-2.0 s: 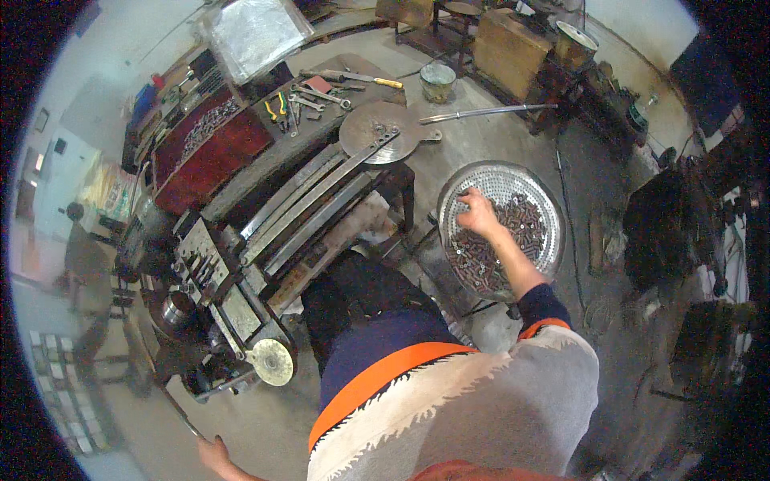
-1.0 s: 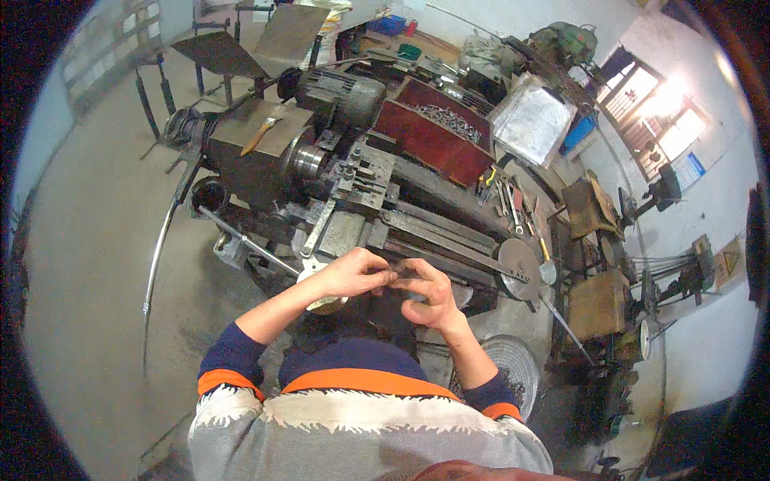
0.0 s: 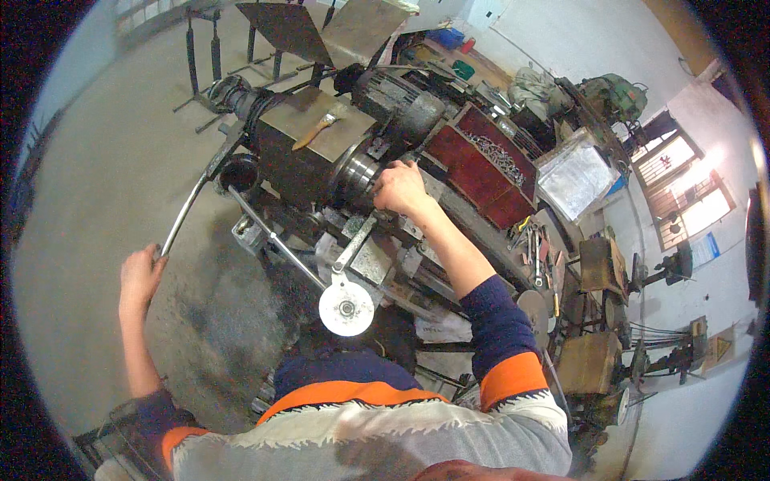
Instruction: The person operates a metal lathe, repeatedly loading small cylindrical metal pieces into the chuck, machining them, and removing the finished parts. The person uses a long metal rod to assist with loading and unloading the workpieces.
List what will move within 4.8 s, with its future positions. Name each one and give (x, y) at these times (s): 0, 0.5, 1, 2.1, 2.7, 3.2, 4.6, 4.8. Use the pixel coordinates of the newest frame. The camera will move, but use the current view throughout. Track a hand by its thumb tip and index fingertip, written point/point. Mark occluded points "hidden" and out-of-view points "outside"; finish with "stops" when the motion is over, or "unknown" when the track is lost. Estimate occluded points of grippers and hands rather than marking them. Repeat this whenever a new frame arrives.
long curved metal rod lever: (178, 224) (174, 225) (148, 183) (138, 192) stops
steel lever with pale pivot disc: (277, 240) (277, 240) (277, 240) (277, 240) (281, 249) (281, 249) (253, 278) (253, 278)
steel lever with large grey pivot disc: (556, 379) hidden hidden (549, 369) (524, 387) (522, 386) (543, 389) (543, 389)
left hand: (164, 257)/(156, 245) (152, 251)/(149, 249) (141, 191)/(139, 181) (229, 188)/(231, 195) (240, 189)/(236, 188) (237, 189)/(237, 191) (191, 240)/(186, 236) (190, 239)/(185, 234)
right hand: (383, 200)/(379, 191) (388, 201)/(385, 190) (393, 205)/(386, 189) (544, 375)/(550, 375) (520, 393)/(524, 395) (517, 392)/(522, 394) (488, 390)/(404, 430) (374, 473)/(251, 450)

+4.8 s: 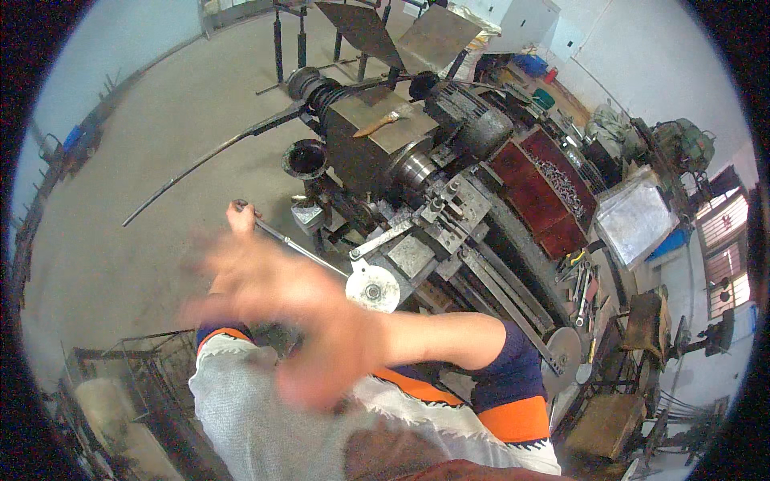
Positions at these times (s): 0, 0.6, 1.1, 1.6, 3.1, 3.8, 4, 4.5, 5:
steel lever with large grey pivot disc: (542, 427) (542, 427) (542, 427) (550, 427) (546, 430) (568, 422) (570, 422) stops
lathe carriage with tool post: (455, 212) (458, 216) (453, 218) (457, 223) (447, 219) (450, 221) (452, 218) (447, 223) (450, 242)
left hand: (249, 203)/(246, 199) (250, 206)/(245, 201) (248, 206)/(246, 201) (243, 212)/(243, 207) (237, 213)/(233, 207) (256, 201)/(245, 194) (264, 195)/(252, 187) (243, 221)/(231, 215) (261, 195)/(259, 190)
right hand: (306, 423)/(210, 352) (359, 338)/(334, 279) (465, 328)/(467, 297) (541, 430)/(555, 424) (541, 432)/(548, 437) (565, 421)/(571, 425) (570, 420)/(572, 423) (568, 418)/(572, 421) (563, 421)/(576, 418)

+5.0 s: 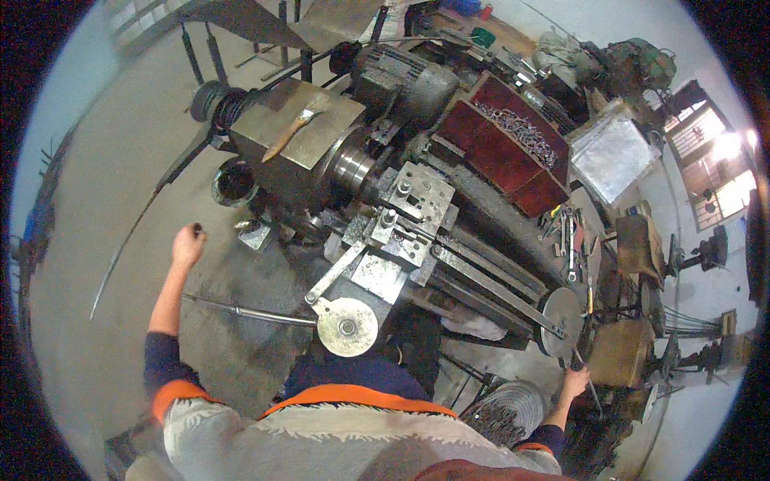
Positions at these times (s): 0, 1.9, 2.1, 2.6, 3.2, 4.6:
small cylindrical metal workpiece: hidden hidden (362, 187) (366, 213) (378, 183) hidden
long curved metal rod lever: (146, 208) (163, 266) (141, 286) (141, 286) (162, 231) (149, 203)
left hand: (201, 236)/(197, 231) (181, 267)/(165, 276) (205, 225)/(205, 225) (363, 206)/(366, 220) (185, 224)/(175, 214) (245, 236)/(240, 230)
right hand: (573, 372)/(585, 366) (380, 179)/(384, 174) (385, 206)/(367, 185) (376, 253)/(358, 229) (390, 188)/(387, 179) (520, 251)/(514, 229)

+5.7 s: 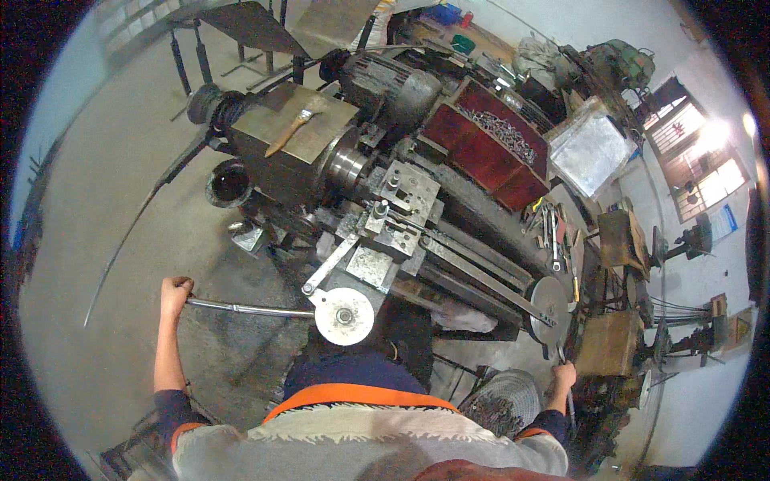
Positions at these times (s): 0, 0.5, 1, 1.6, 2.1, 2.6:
steel lever with pale pivot disc: (247, 309) (252, 300) (252, 297) (277, 260) stops
steel lever with large grey pivot disc: (564, 369) (544, 378) (544, 375) (563, 376) (543, 382) (564, 376)
lathe carriage with tool post: (401, 212) (403, 208) (405, 209) (410, 196) stops
left hand: (189, 280)/(189, 279) (183, 260)/(183, 256) (181, 253)/(181, 247) (223, 199)/(218, 195) (235, 187)/(230, 183) (235, 188)/(227, 183)
right hand: (555, 371)/(563, 367) (536, 387)/(544, 384) (536, 382)/(545, 381) (558, 372)/(563, 376) (537, 385)/(542, 392) (557, 372)/(565, 376)

